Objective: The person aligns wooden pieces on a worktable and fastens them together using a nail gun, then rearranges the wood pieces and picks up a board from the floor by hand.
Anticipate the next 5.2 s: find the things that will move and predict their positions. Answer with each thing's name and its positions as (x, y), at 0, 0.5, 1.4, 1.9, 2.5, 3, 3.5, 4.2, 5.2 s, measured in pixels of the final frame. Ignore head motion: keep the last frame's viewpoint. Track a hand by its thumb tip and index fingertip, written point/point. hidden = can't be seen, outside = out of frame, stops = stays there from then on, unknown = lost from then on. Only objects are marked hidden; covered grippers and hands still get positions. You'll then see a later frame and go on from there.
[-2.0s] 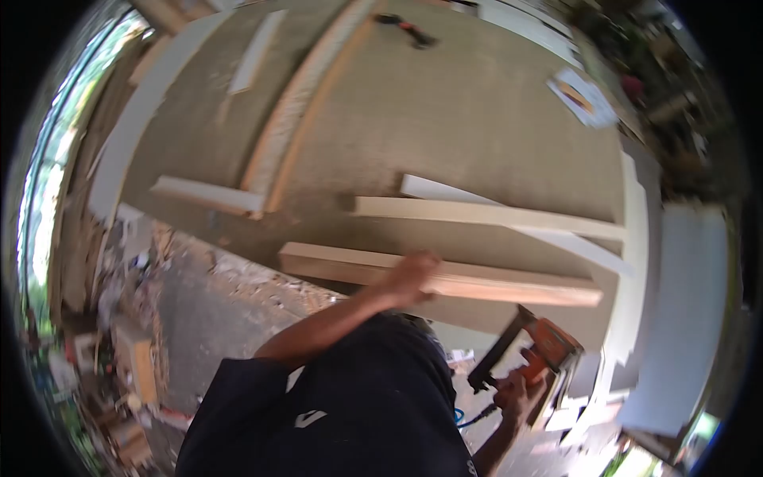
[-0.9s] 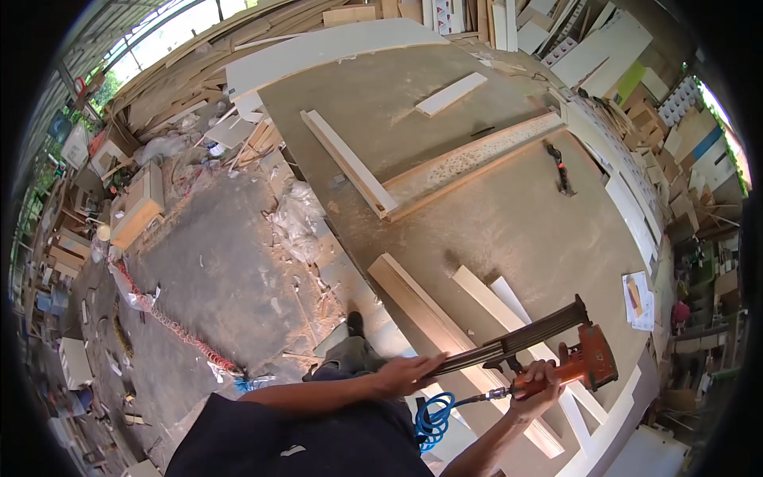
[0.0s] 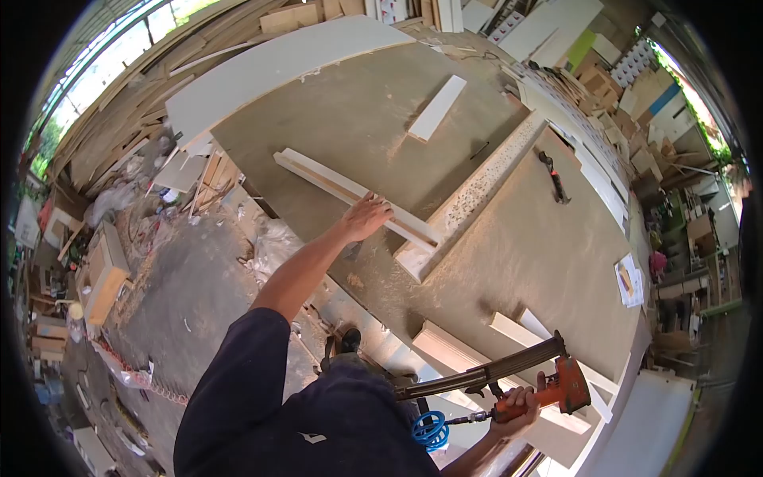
orange pneumatic nail gun: (551, 382) (544, 365) (492, 307) (493, 314) (492, 314) (479, 326) (471, 318) stops
small strip of nails: hidden hidden (379, 231) (481, 273) hidden hidden hidden hidden hidden
left hand: (380, 221)/(387, 219) (349, 255)/(353, 241) (374, 240)/(376, 233) (474, 275)/(472, 273) (479, 304)/(480, 284) (335, 249)/(335, 234) (348, 243)/(355, 235) (438, 292)/(443, 285) (360, 246)/(352, 233)
right hand: (531, 393)/(540, 373) (524, 376)/(534, 357) (473, 325)/(477, 305) (467, 325)/(469, 314) (464, 324)/(464, 326) (468, 336)/(468, 320) (454, 329)/(455, 317) (446, 325)/(444, 317) (458, 327)/(459, 311)

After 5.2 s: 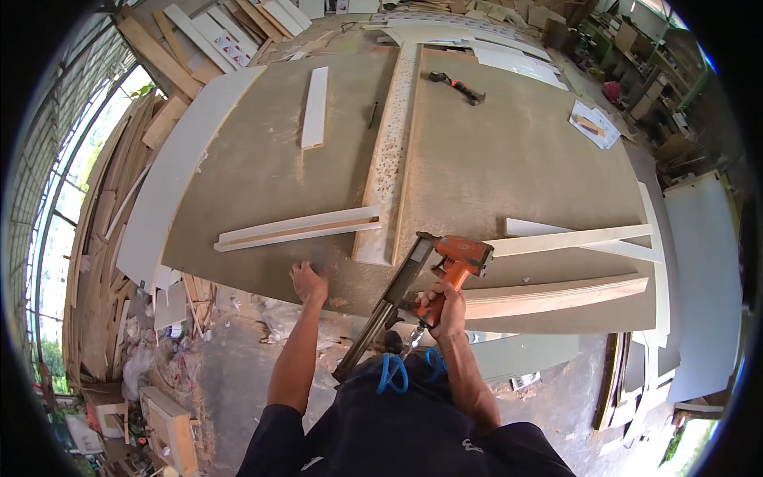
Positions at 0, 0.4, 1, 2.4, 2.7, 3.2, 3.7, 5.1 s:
orange pneumatic nail gun: (446, 266) (472, 266) (464, 278) (620, 349) (624, 347) (627, 324) (624, 315) (624, 315)
long L-shaped wooden assembly: (542, 297) (542, 297) (542, 297) (558, 301) (571, 309) (576, 308) stops
left hand: (322, 271)/(309, 265) (317, 303)/(344, 315) (342, 288)/(364, 298) (427, 323)/(428, 297) (430, 343)/(431, 322) (440, 341)/(441, 322) (439, 342)/(440, 320) (560, 327)/(561, 293)
right hand: (438, 285)/(433, 269) (463, 281)/(455, 271) (453, 294)/(449, 281) (607, 367)/(609, 364) (613, 366)/(614, 362) (623, 345)/(620, 337) (621, 337)/(618, 332) (624, 336)/(621, 329)

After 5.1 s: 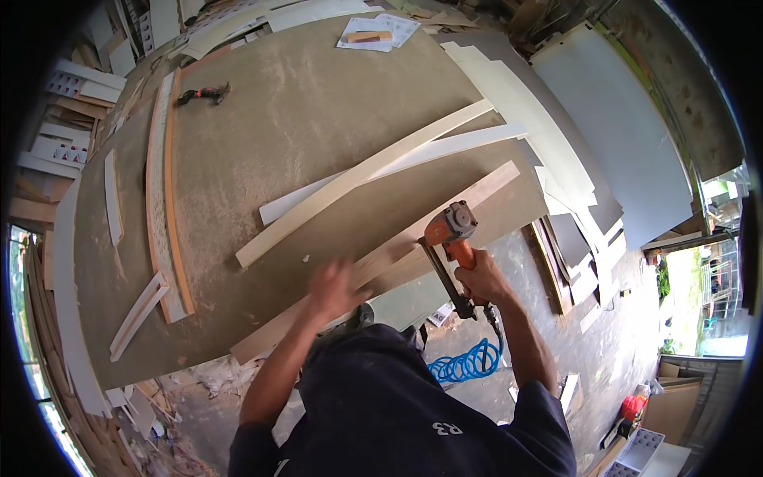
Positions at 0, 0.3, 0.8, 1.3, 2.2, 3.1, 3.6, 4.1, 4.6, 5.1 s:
orange pneumatic nail gun: (451, 241) (451, 240) (449, 239) (447, 240) (447, 243) (414, 263) (407, 263) (404, 265) (410, 269) (441, 283)
left hand: (364, 293)/(347, 255) (404, 259)/(398, 234) (404, 258)/(398, 239) (403, 257)/(397, 239) (350, 295)/(338, 269) (347, 297)/(340, 271) (349, 297)/(342, 269) (348, 297)/(342, 269) (345, 302)/(337, 275) (307, 325)/(298, 303)
right hand: (459, 271)/(456, 259) (459, 271)/(455, 261) (459, 272)/(456, 260) (459, 273)/(456, 261) (457, 276)/(453, 263) (428, 298)/(428, 287) (420, 299)/(423, 288) (419, 302)/(420, 292) (422, 303)/(419, 289) (447, 314)/(441, 298)

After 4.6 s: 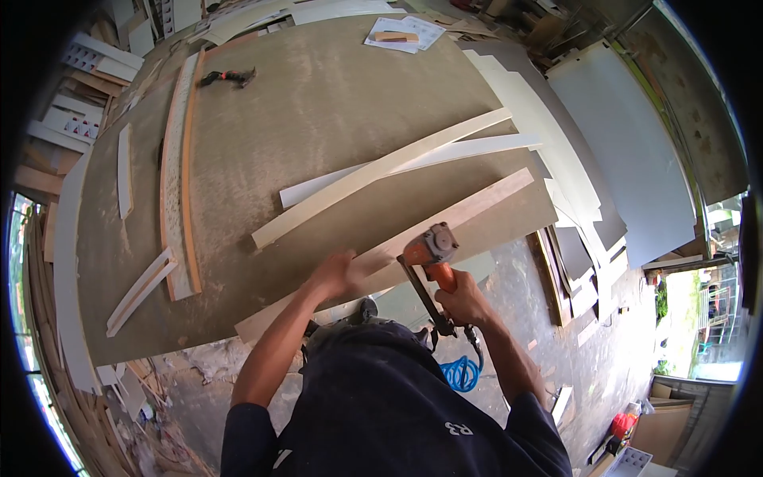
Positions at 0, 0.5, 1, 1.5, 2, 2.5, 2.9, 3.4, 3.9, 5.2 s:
orange pneumatic nail gun: (429, 260) (457, 277) (431, 261) (423, 265) (421, 267) (419, 270) (448, 279) (423, 270) (414, 271) (412, 279)
long L-shaped wooden assembly: (389, 254) (395, 252) (413, 247) (411, 248) (413, 246) (413, 247) (409, 248) (426, 240) stops
left hand: (359, 290)/(353, 263) (319, 311)/(312, 288) (347, 300)/(341, 277) (350, 302)/(341, 277) (349, 298)/(340, 274) (351, 300)/(342, 277) (305, 326)/(303, 297) (341, 309)/(336, 280) (348, 304)/(340, 280) (323, 316)/(308, 289)
right hand: (440, 294)/(436, 281) (462, 307)/(456, 291) (442, 297)/(437, 281) (435, 300)/(432, 286) (434, 302)/(432, 286) (431, 302)/(427, 287) (451, 310)/(450, 300) (433, 305)/(427, 287) (426, 304)/(421, 287) (421, 308)/(416, 293)

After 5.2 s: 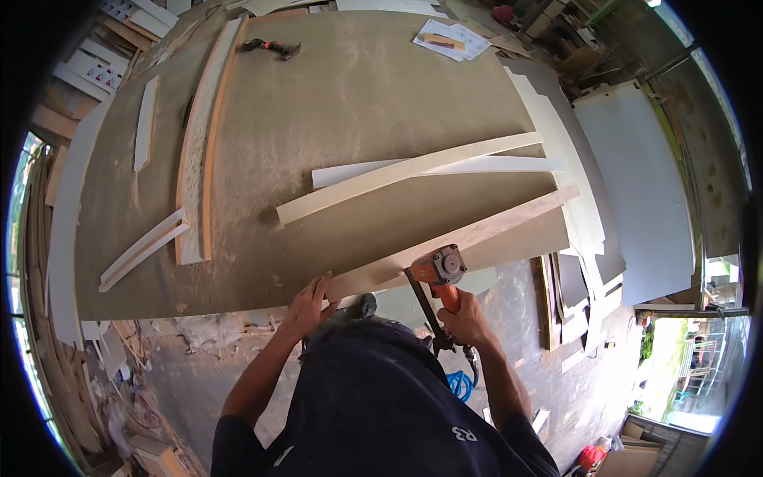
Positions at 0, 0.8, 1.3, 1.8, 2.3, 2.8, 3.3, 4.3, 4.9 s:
orange pneumatic nail gun: (438, 280) (407, 286) (405, 288) (400, 290) (370, 294) (355, 299) (355, 298) (361, 297) (486, 275)
long L-shaped wooden assembly: (451, 246) (449, 248) (447, 248) (443, 248) (441, 247) (439, 247) (437, 247) (438, 247) (386, 246)
left hand: (338, 303)/(327, 274) (337, 302)/(328, 273) (337, 301)/(330, 275) (337, 302)/(330, 276) (337, 302)/(329, 276) (336, 303)/(330, 276) (337, 303)/(330, 276) (338, 302)/(331, 277) (252, 307)/(241, 282)
right hand: (443, 310)/(439, 294) (417, 318)/(414, 298) (416, 320)/(414, 301) (412, 323)/(411, 304) (388, 327)/(387, 310) (376, 328)/(376, 314) (375, 328)/(375, 314) (381, 328)/(382, 314) (475, 296)/(479, 298)

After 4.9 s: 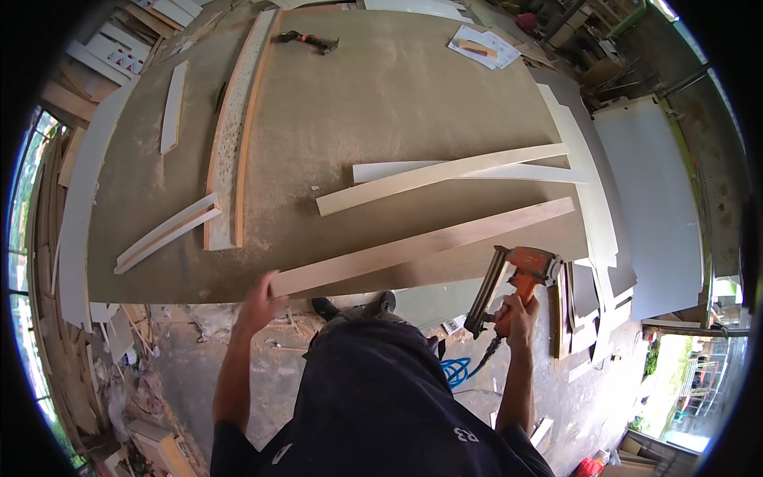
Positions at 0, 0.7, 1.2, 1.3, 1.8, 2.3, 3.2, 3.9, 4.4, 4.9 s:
orange pneumatic nail gun: (520, 277) (523, 258) (521, 255) (522, 255) (524, 255) (551, 244) stops
long L-shaped wooden assembly: (429, 243) (405, 239) (412, 237) (415, 239) (419, 94) (405, 97) (381, 109) stops
long cream wooden strip: (445, 171) (445, 171) (445, 171) (445, 171) (445, 171) (445, 171) (423, 210) (399, 221) (403, 228) (412, 222)
long white-faced wooden strip: (475, 171) (475, 171) (475, 171) (475, 171) (475, 171) (475, 171) (448, 224) (401, 253) (396, 264) (399, 214)
left hand: (284, 298)/(274, 272) (322, 285)/(302, 249) (352, 278)/(339, 240) (353, 282)/(338, 247) (351, 153)/(337, 132) (370, 136)/(353, 108) (344, 301)/(327, 276) (300, 292)/(301, 278) (377, 290)/(358, 255) (378, 256)/(359, 231)
right hand: (508, 296)/(511, 299) (526, 262)/(519, 262) (524, 258)/(522, 274) (524, 259)/(520, 275) (518, 264)/(519, 276) (547, 253)/(549, 264) (499, 216)/(495, 196) (417, 257)/(418, 248) (421, 245)/(427, 238) (464, 176)/(467, 167)

